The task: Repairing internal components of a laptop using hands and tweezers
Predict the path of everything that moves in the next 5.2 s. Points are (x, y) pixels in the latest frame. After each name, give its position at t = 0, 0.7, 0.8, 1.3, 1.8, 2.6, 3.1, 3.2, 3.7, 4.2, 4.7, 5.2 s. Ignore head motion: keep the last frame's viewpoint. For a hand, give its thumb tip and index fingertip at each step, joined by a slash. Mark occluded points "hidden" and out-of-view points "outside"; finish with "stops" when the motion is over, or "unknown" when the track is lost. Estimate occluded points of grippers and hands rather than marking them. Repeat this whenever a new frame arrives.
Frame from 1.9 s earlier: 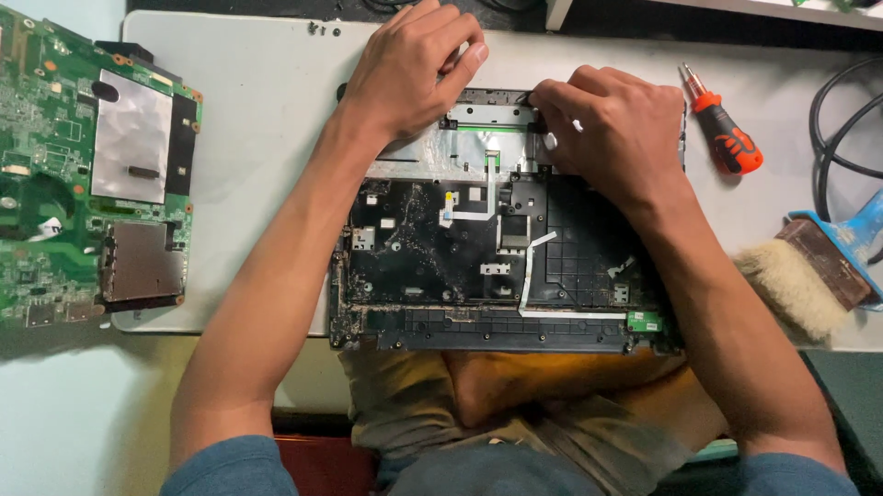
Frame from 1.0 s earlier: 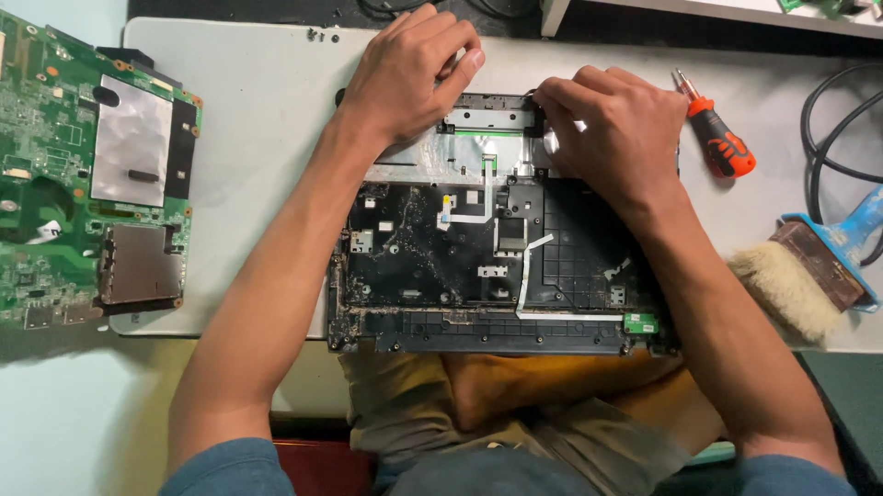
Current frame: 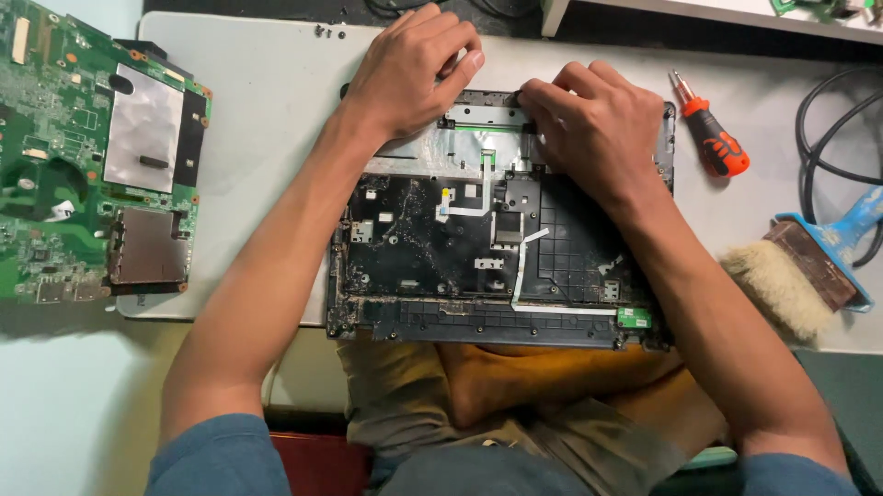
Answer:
right hand: (527, 84)/(534, 101) (544, 88)/(536, 105) (530, 87)/(533, 104) (548, 83)/(545, 105) (540, 98)/(542, 98) (540, 95)/(542, 105) (542, 94)/(542, 106) (550, 92)/(551, 106) (545, 96)/(547, 100) (542, 94)/(543, 101) (545, 98)/(542, 103) (548, 95)/(552, 103)

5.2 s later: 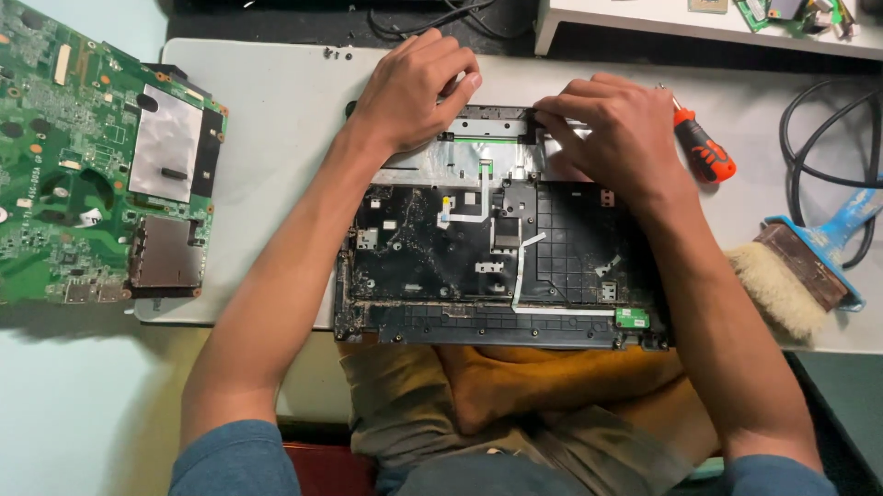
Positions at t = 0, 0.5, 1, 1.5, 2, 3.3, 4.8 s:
right hand: (541, 108)/(545, 116) (532, 111)/(529, 116) (530, 110)/(530, 116) (549, 99)/(553, 114) (546, 111)/(546, 118) (546, 103)/(551, 119) (560, 92)/(565, 115)

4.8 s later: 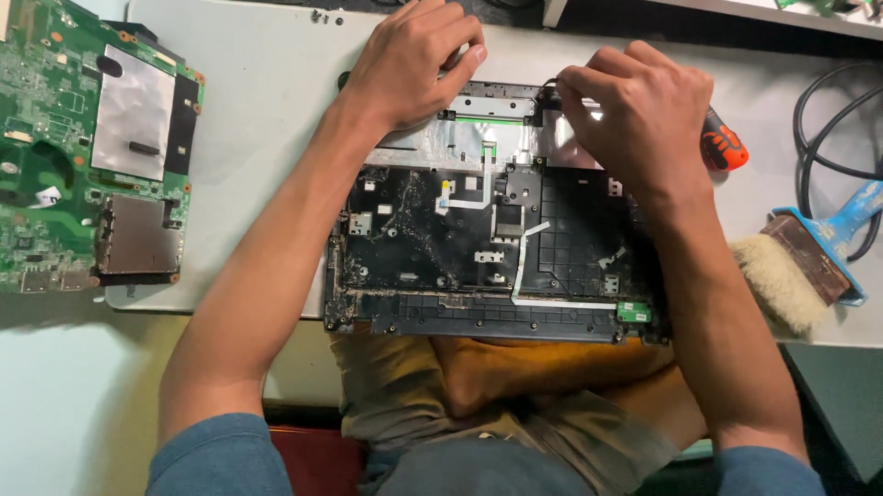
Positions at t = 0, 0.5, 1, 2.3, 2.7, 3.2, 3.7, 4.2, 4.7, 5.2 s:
metal tweezers: (555, 81) (541, 90) (541, 91) (567, 96) (577, 94) (576, 101) hidden hidden hidden hidden
right hand: (571, 70)/(576, 96) (553, 80)/(557, 101) (549, 83)/(555, 98) (553, 87)/(555, 91) (557, 78)/(561, 78) (558, 82)/(565, 93) (554, 88)/(554, 101) (568, 106)/(562, 104) (576, 109)/(567, 104) (561, 83)/(566, 104)

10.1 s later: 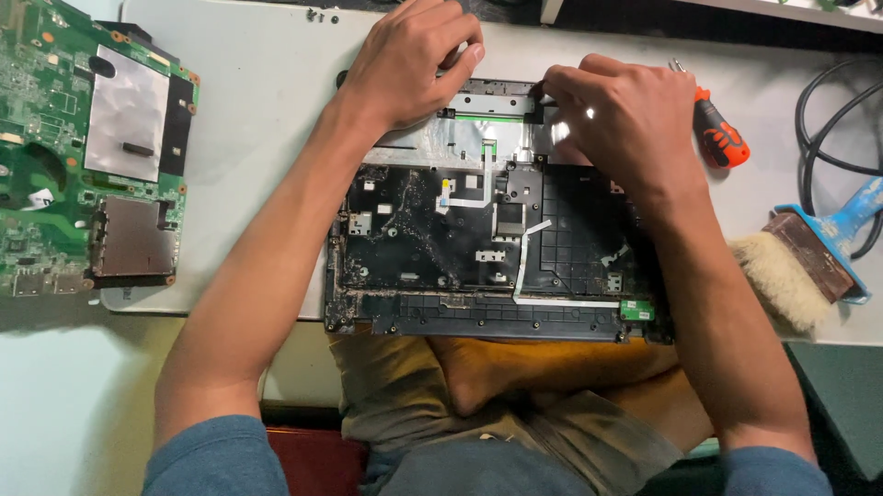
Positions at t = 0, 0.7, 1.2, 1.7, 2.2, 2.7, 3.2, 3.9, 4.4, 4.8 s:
right hand: (563, 85)/(567, 102) (551, 91)/(562, 109) (544, 92)/(548, 106) (544, 89)/(555, 107) (560, 79)/(566, 98) (561, 90)/(559, 101) (560, 87)/(565, 101) (571, 83)/(573, 97) (585, 89)/(579, 106) (579, 86)/(577, 110)

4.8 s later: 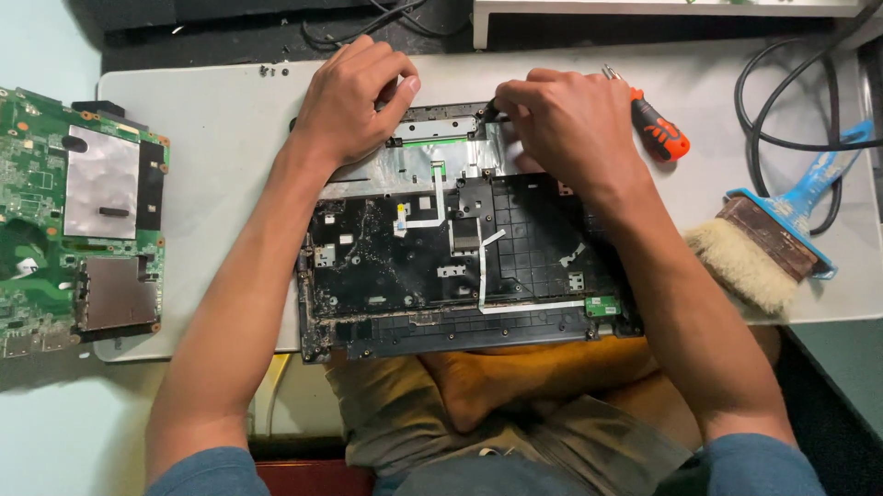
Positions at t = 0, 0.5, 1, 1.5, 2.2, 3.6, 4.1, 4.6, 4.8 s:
right hand: (520, 101)/(522, 122) (515, 104)/(516, 123) (505, 101)/(512, 121) (521, 99)/(518, 109) (524, 98)/(525, 117) (527, 100)/(522, 103) (519, 97)/(517, 109) (526, 95)/(519, 100) (521, 94)/(517, 98)

